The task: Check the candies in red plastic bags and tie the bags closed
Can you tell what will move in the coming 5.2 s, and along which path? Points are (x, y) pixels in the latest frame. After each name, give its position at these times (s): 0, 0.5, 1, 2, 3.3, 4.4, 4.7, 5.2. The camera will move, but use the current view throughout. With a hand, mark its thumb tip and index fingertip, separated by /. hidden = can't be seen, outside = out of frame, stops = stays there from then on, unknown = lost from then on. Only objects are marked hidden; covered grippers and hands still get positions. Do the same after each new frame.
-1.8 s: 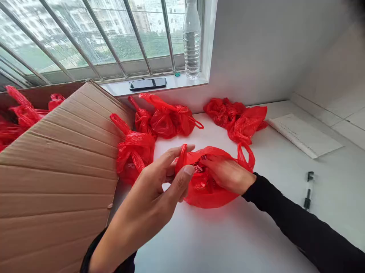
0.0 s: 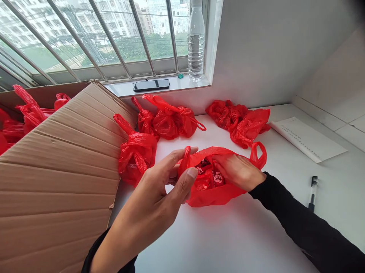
left hand: (197, 172)/(193, 174) (198, 174)/(193, 174) (200, 175)/(194, 177) (197, 174)/(192, 173) (197, 173)/(195, 170) (199, 171)/(197, 167) (198, 171)/(197, 160) (199, 173)/(198, 165)

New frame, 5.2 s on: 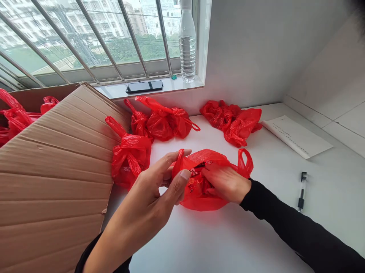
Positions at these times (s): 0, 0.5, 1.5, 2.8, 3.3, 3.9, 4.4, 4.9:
red plastic bag of candies: (205, 184) (206, 184) (204, 182) (199, 166) (232, 189) (218, 202) (207, 204) (189, 200)
left hand: (190, 174)/(190, 166) (190, 173)/(186, 172) (190, 175)/(186, 173) unknown
right hand: (210, 188)/(205, 181) (209, 178)/(201, 172) (205, 195)/(194, 178) (250, 135)/(244, 139) (234, 193)/(204, 181) (239, 172)/(239, 177) (230, 203)/(218, 187) (231, 223)/(207, 212)

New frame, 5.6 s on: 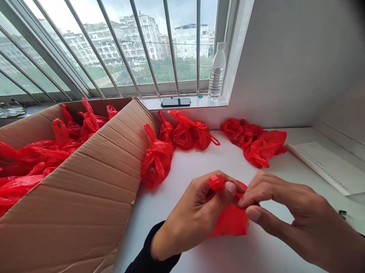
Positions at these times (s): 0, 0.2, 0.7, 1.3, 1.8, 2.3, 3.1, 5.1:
red plastic bag of candies: (230, 212) (231, 204) (235, 208) (240, 205) (231, 199) (228, 188) (228, 185) outside
left hand: (239, 184)/(246, 200) (239, 210)/(244, 210) (216, 192)/(244, 184) (229, 191)/(249, 182) (211, 198)/(225, 199) (196, 213)/(209, 228) (213, 203)/(213, 217) outside
right hand: (248, 211)/(245, 211) (244, 187)/(235, 178) (229, 185)/(215, 183) (234, 175)/(233, 179) (238, 161)/(234, 161) (239, 157)/(237, 157) (241, 154)/(239, 155) unknown

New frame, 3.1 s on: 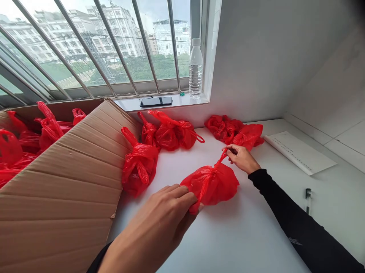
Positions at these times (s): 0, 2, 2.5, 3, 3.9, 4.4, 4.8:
red plastic bag of candies: (140, 168) (140, 168) (140, 168) (140, 168) (141, 171) (70, 181) outside

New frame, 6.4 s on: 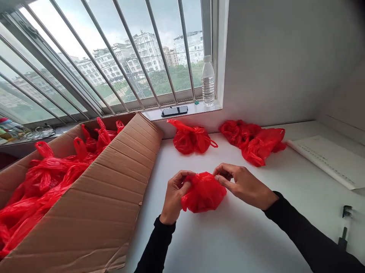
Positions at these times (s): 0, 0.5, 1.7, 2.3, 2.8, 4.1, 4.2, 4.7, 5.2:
red plastic bag of candies: (203, 192) (201, 187) (204, 176) (209, 180) (204, 171) (206, 176) (209, 176) (211, 173) (227, 188)
left hand: (194, 179)/(196, 177) (188, 171)/(191, 172) (192, 156)/(194, 160) (209, 176)/(206, 163) (183, 148)/(183, 151) (192, 150)/(194, 150) (196, 152)/(193, 152) (192, 160)/(188, 162) (215, 170)/(217, 176)
right hand: (216, 175)/(215, 180) (222, 175)/(221, 180) (238, 172)/(241, 176) (219, 167)/(219, 165) (234, 159)/(235, 160) (226, 173)/(222, 177) (226, 172)/(222, 175) (230, 162)/(230, 159) (228, 187)/(223, 184)

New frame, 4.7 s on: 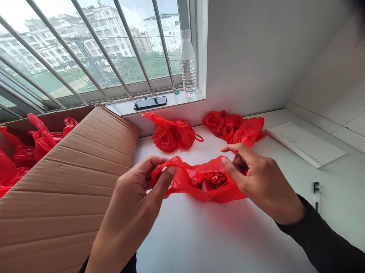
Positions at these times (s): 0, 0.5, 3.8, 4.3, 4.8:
red plastic bag of candies: (204, 182) (221, 192) (218, 187) (217, 187) (215, 188)
left hand: (177, 168)/(172, 170) (209, 179)/(212, 185) (198, 179)/(201, 164) (197, 179)/(198, 161) (200, 178)/(199, 162)
right hand: (223, 162)/(223, 158) (219, 187)/(213, 184) (231, 179)/(223, 179) unknown

